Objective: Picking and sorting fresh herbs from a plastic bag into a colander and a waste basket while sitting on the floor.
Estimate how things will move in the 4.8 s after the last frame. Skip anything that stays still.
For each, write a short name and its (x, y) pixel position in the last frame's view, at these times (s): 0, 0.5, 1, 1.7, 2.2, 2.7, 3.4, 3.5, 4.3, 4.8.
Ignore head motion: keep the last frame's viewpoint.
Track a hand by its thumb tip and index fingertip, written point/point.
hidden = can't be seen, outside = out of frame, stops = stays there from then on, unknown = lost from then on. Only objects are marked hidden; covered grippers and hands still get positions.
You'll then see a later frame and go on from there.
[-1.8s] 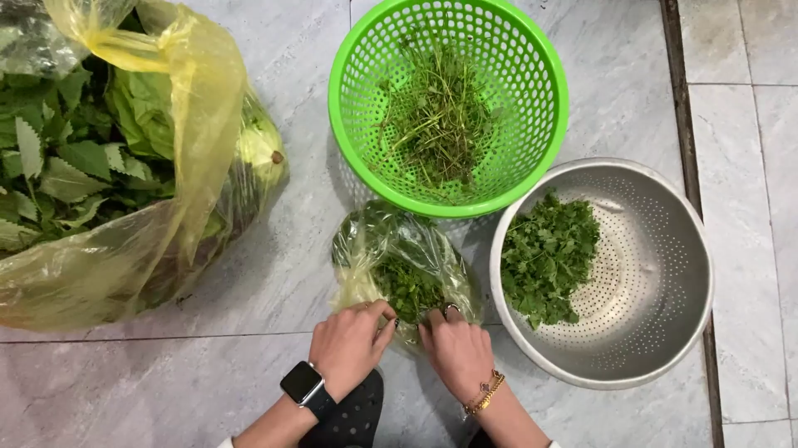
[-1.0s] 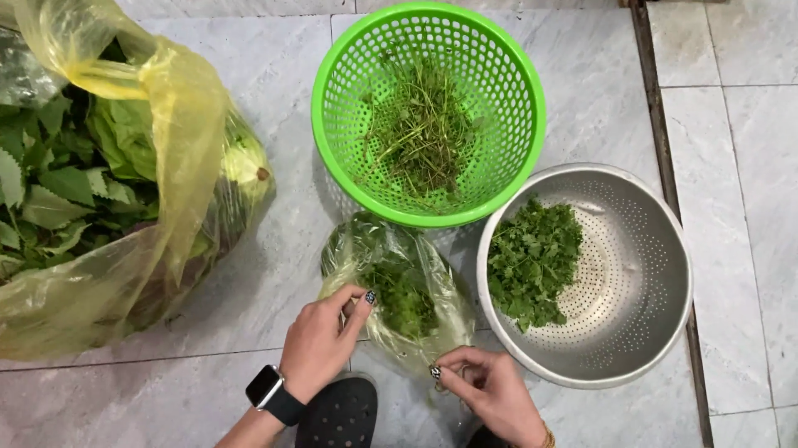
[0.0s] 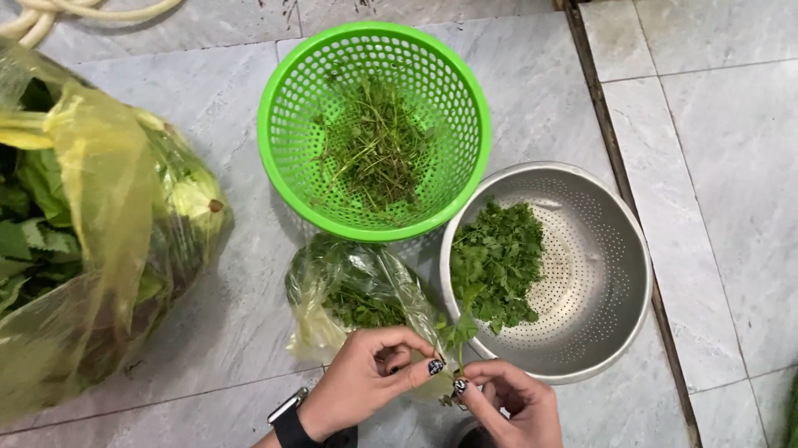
cilantro sprig: (461, 326) (492, 329) (474, 331) (468, 333) (478, 329) (537, 305) (553, 318) (560, 320) (563, 311) (556, 319)
left hand: (426, 373)/(432, 365) (453, 367)/(459, 357) (427, 342)/(430, 332) (442, 333)/(447, 324) (423, 288)/(426, 279) (361, 184)/(366, 135) (514, 320)/(524, 317) (513, 317)/(524, 315) (513, 288)/(533, 275) (537, 306)/(579, 318)
right hand: (463, 397)/(463, 377) (485, 407)/(484, 389) (470, 413)/(471, 397) (464, 419)/(465, 404) (476, 412)/(476, 396) (524, 390)/(526, 365) (544, 392)/(545, 374) (550, 391)/(549, 373) (554, 381)/(556, 362) (545, 381)/(542, 370)

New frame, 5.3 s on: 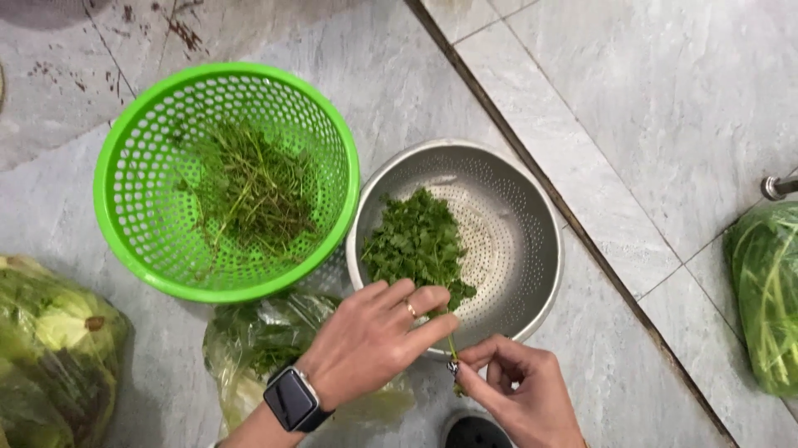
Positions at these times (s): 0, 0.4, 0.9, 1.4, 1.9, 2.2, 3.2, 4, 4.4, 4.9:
cilantro sprig: (449, 324) (446, 308) (444, 318) (447, 316) (445, 317) (441, 325) (453, 326) (462, 325) (459, 329) (465, 339)
left hand: (424, 328)/(447, 316) (420, 310)/(426, 304) (409, 300)/(444, 297) (414, 305)/(435, 305) (429, 313)/(428, 305) (410, 306)/(446, 303) (398, 284)/(418, 252) (409, 302)/(415, 292) (407, 302)/(416, 293) (402, 285)/(414, 277)
right hand: (459, 378)/(458, 372) (461, 380)/(460, 376) (462, 382)/(461, 380) (462, 381)/(460, 376) (462, 380)/(461, 374) (464, 384)/(461, 379) (470, 380)/(470, 376) (479, 381)/(480, 374) stops

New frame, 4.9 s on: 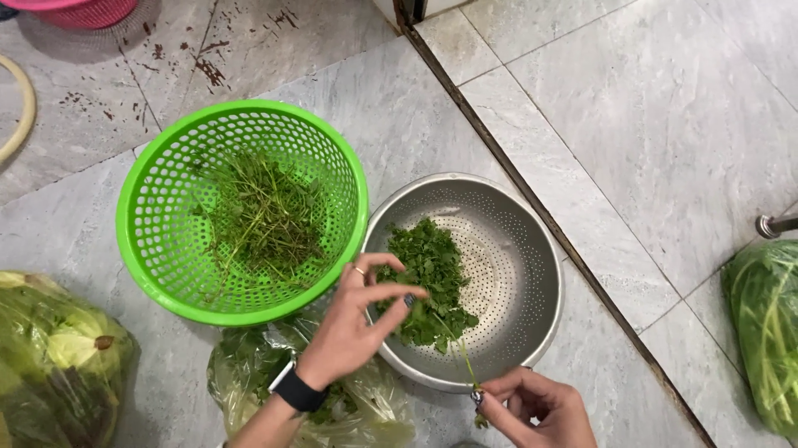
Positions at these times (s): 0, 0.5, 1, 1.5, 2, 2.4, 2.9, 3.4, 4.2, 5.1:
cilantro sprig: (468, 363) (450, 270) hidden hidden hidden hidden hidden hidden hidden hidden
branching cilantro sprig: hidden hidden hidden hidden hidden (314, 407) (313, 424) (320, 418) (326, 406) (323, 409)
left hand: (408, 306)/(419, 298) (350, 370)/(367, 341) outside/(305, 440) (287, 414)/(289, 385) (283, 422)/(283, 414) (281, 433)/(281, 427) (230, 424)/(239, 394) (287, 433)/(289, 425) (308, 431)/(311, 426) outside
right hand: (483, 410)/(483, 400) (462, 316)/(461, 302) (334, 416)/(321, 399) (366, 428)/(361, 387) (358, 423)/(355, 391) (326, 414)/(331, 393) outside/(347, 443) (357, 439)/(348, 418) (359, 418)/(354, 403) (353, 422)/(348, 409)

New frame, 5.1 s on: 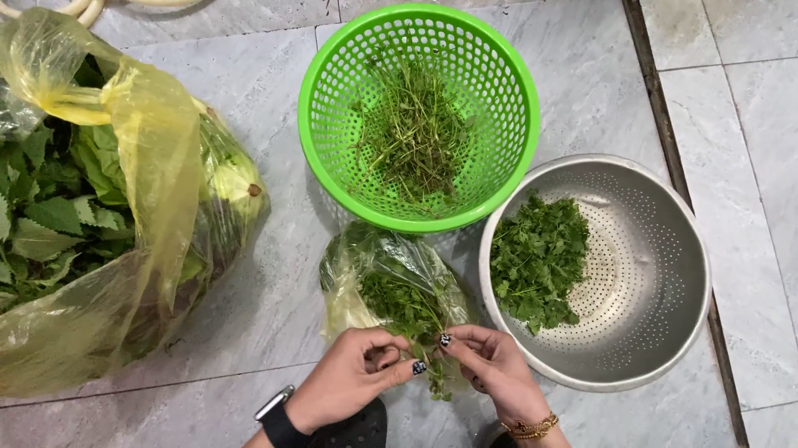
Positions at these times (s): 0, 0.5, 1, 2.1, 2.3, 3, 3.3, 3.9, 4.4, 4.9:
branching cilantro sprig: (430, 326) (434, 331) (483, 338) (582, 372) (594, 372) (635, 355) (629, 359) (600, 351) (609, 349) (607, 357)
left hand: (411, 371)/(410, 366) (398, 158)/(393, 148) (419, 261)/(428, 232) (585, 298)/(599, 290) (588, 261)/(604, 248) (627, 346)/(642, 314) (612, 340)/(616, 334) (432, 191)/(458, 139) (586, 338)/(593, 313) (588, 344)/(584, 334)
right hand: (449, 349)/(443, 336) (468, 382)/(462, 372) (539, 402)/(532, 394) (625, 444)/(626, 433) (636, 445)/(635, 437) (655, 430)/(656, 423) (644, 430)/(647, 423) (642, 418)/(638, 407) (633, 419)/(630, 410) (628, 417)/(624, 405)

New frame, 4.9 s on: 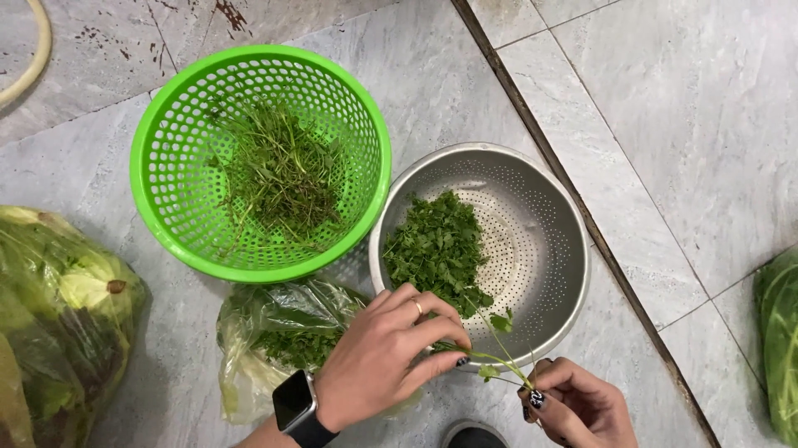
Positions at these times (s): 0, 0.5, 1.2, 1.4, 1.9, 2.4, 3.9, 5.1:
branching cilantro sprig: (496, 356) (487, 353) (503, 351) (527, 345) (542, 338) (517, 354) (464, 382) hidden
left hand: (460, 358)/(457, 348) (448, 343)/(448, 334) (426, 306)/(431, 288) (402, 272)/(408, 256) (394, 262)/(395, 240) (437, 304)/(447, 288) (467, 352)/(469, 347) (313, 416)/(311, 397)
right hand: (538, 402)/(532, 391) (517, 409)/(519, 402) (531, 399)/(531, 395) (563, 396)/(556, 387) (582, 394)/(575, 387) (542, 398)/(543, 392) (502, 420)/(505, 421) (331, 384)/(318, 361)

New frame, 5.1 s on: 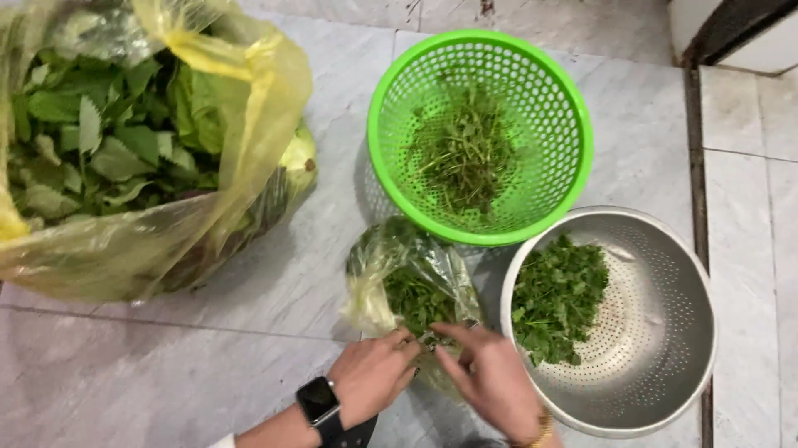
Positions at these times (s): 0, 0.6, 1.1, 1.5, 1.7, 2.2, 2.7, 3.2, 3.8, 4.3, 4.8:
cilantro sprig: hidden hidden (434, 319) (438, 329) (444, 335) (447, 346) (459, 355) (458, 359) (457, 356) (468, 365) (503, 370)
left hand: (404, 371)/(408, 353) (402, 390)/(399, 379) (400, 393)/(399, 379) (405, 397)/(407, 378) (404, 394)/(405, 378) (403, 393)/(402, 373) (404, 387)/(404, 369) (444, 395)/(445, 378) (431, 372)/(432, 367) (462, 385)/(452, 378) (483, 379)/(485, 368)
right hand: (440, 354)/(435, 328) (453, 333)/(460, 315) (445, 334)/(454, 328) (455, 372)/(456, 356) (470, 377)/(471, 349) (470, 392)/(469, 379) (484, 399)/(482, 377) (469, 399)/(468, 381) (474, 387)/(474, 373) (475, 409)/(473, 389) (502, 418)/(497, 402)

